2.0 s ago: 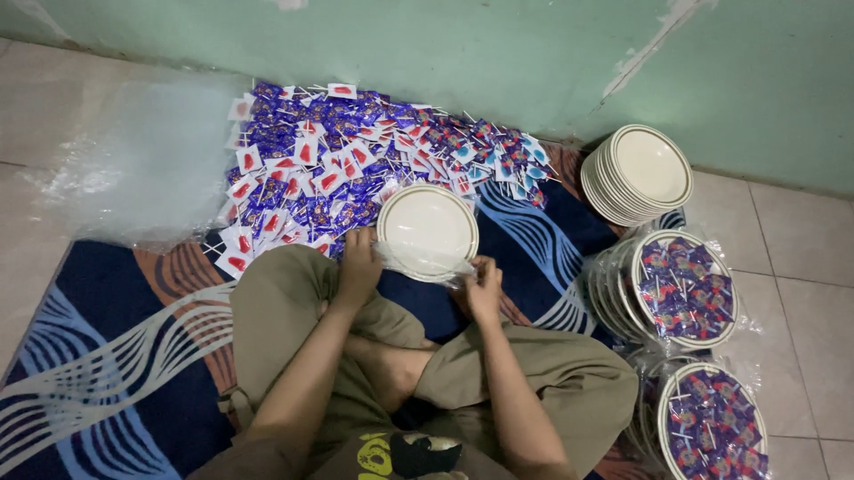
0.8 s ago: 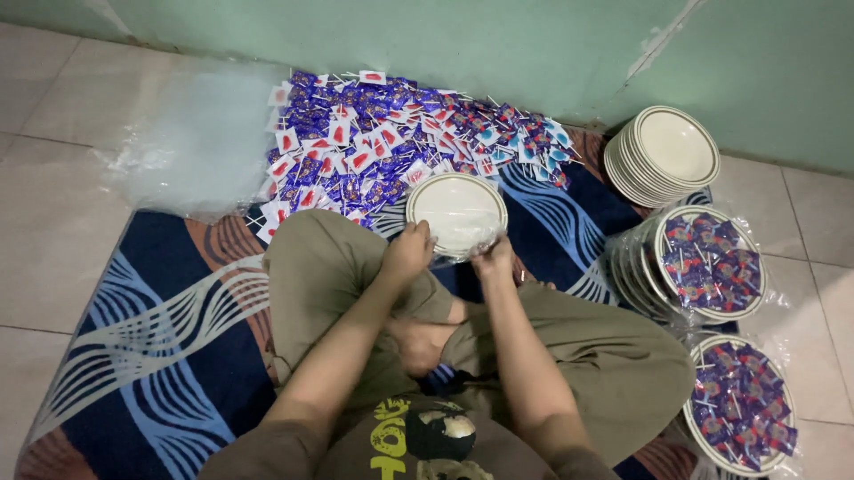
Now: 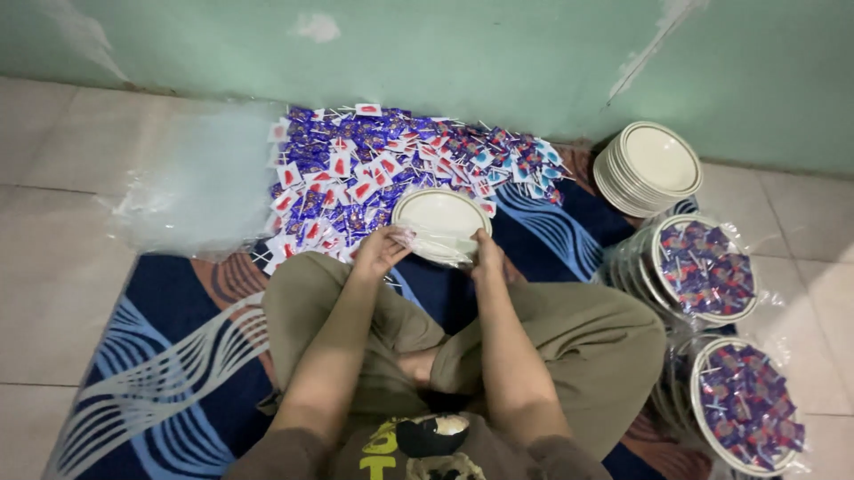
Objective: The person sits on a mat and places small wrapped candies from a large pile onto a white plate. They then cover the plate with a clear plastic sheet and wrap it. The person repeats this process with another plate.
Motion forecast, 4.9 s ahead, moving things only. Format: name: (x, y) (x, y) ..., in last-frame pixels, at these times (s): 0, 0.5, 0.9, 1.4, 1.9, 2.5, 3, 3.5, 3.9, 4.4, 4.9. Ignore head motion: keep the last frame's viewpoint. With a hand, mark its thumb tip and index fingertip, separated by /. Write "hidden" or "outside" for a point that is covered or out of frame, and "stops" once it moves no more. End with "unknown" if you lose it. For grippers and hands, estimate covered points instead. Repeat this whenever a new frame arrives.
white plate with striped rim: (442, 225) (443, 225) (446, 224) (447, 225) (448, 226) (438, 226) (442, 229) (441, 261) (446, 251) (446, 242) (446, 242)
clear plastic bag: (439, 241) (447, 243) (449, 242) (450, 243) (453, 243) (440, 241) (447, 245) (442, 269) (446, 263) (448, 258) (456, 258)
left hand: (399, 228)/(401, 229) (414, 238)/(412, 251) (418, 243)/(415, 239) (409, 253)/(409, 254) (424, 254)/(420, 249) (401, 221)/(406, 230) (427, 243)/(414, 218) (397, 255)/(399, 252) (401, 246)/(399, 241) (389, 244)/(382, 229) (399, 235)/(397, 221)
right hand: (467, 232)/(474, 238) (499, 232)/(497, 236) (501, 222)/(483, 231) (498, 241)/(500, 238) (500, 234)/(497, 237) (480, 238)/(482, 236) (479, 250)/(486, 245) (493, 255)/(496, 257) (493, 250)/(494, 251) (496, 250)/(496, 247) (499, 233)/(506, 228)

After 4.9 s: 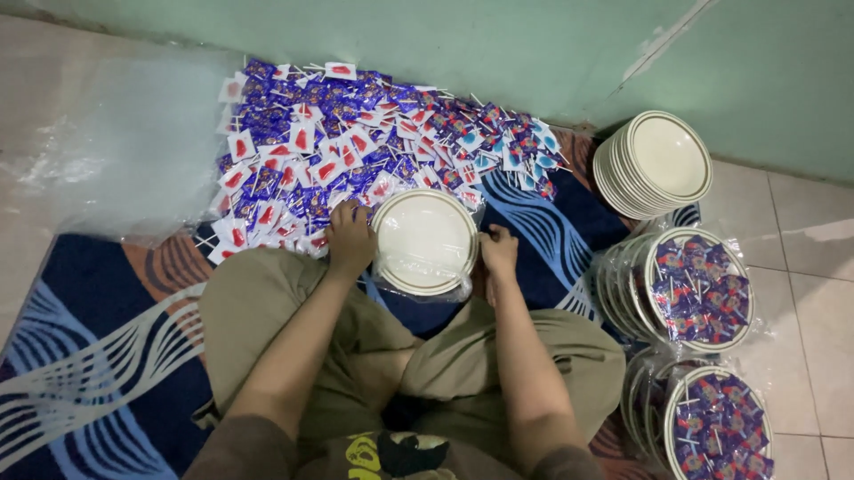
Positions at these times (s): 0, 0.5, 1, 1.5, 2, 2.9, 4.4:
bunch of blue wrapped lollipops: (507, 141) (507, 141) (511, 133) (513, 148) (517, 208) (493, 187) (499, 195)
left hand: (368, 231)/(367, 215) (462, 171)/(472, 145) (481, 160)/(514, 111) (486, 171)/(507, 149) (514, 235)/(504, 229) (485, 165)/(486, 114) (478, 152)/(501, 120)
right hand: (483, 234)/(492, 228) (514, 201)/(535, 157) (521, 167)/(520, 107) (532, 175)/(522, 136) (513, 249)/(510, 210) (481, 134)/(492, 118) (484, 162)/(499, 127)

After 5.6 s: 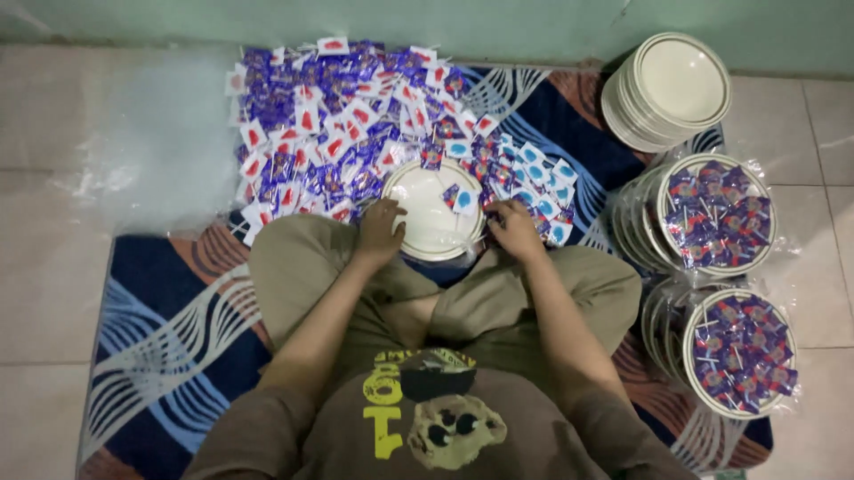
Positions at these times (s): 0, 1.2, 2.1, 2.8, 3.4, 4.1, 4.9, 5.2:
purple wrapped lollipop: (432, 157) (432, 157) (432, 157) (432, 157) (432, 157) (432, 157) (435, 182) (456, 191)
purple wrapped lollipop: hidden hidden (391, 195) (362, 160) stops
purple wrapped lollipop: (454, 197) (454, 197) (454, 197) (435, 187) (461, 202) (413, 230) (387, 179) (384, 157)
left hand: (404, 224)/(405, 213) (421, 256)/(418, 254) (420, 238)/(425, 205) (433, 258)/(415, 222) (432, 237)/(431, 239) (421, 252)/(418, 257) (432, 264)/(434, 230) (432, 253)/(430, 226)
right hand: (487, 223)/(483, 207) (474, 235)/(472, 228) (444, 254)/(440, 237) (449, 205)/(437, 182) (481, 210)/(474, 197) (468, 200)/(463, 194) (473, 188)/(471, 183) (478, 223)/(483, 219)

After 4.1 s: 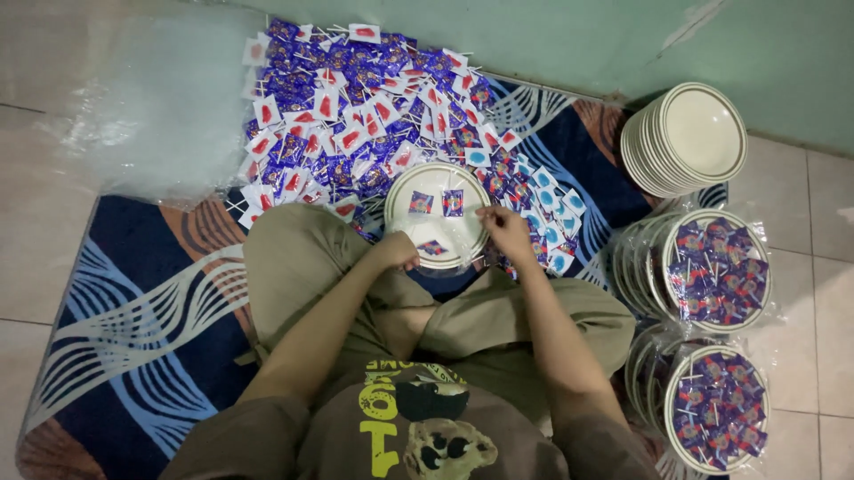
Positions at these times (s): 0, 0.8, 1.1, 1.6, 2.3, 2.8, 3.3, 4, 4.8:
white plate with striped rim: (436, 216) (436, 216) (436, 216) (437, 211) (436, 207) (423, 185) stops
clear plastic bag: (438, 232) (440, 229) (441, 227) (440, 228) (438, 224) (423, 201) (425, 200) (426, 208) (427, 207)
purple wrapped lollipop: (452, 203) (465, 205) (488, 219) (458, 275) hidden hidden hidden hidden hidden
purple wrapped lollipop: (431, 248) (436, 206) (458, 189) stops
blue and white wrapped lollipop: hidden hidden hidden hidden hidden hidden hidden (458, 229) (429, 211)
left hand: (422, 262)/(418, 266) (433, 277)/(439, 242) (434, 266)/(436, 237) (426, 250)/(435, 224) (428, 263)/(443, 237) (430, 242)/(437, 215) (430, 248)/(438, 215) (444, 239)/(445, 235) (418, 232)/(412, 206)
right hand: (481, 220)/(476, 213) (486, 207)/(484, 202) (487, 244)/(492, 241) (451, 277)/(455, 269) (498, 238)/(501, 234) (522, 236)/(520, 231) (503, 243)/(500, 226) (471, 240)/(472, 234) (472, 242)/(473, 233)

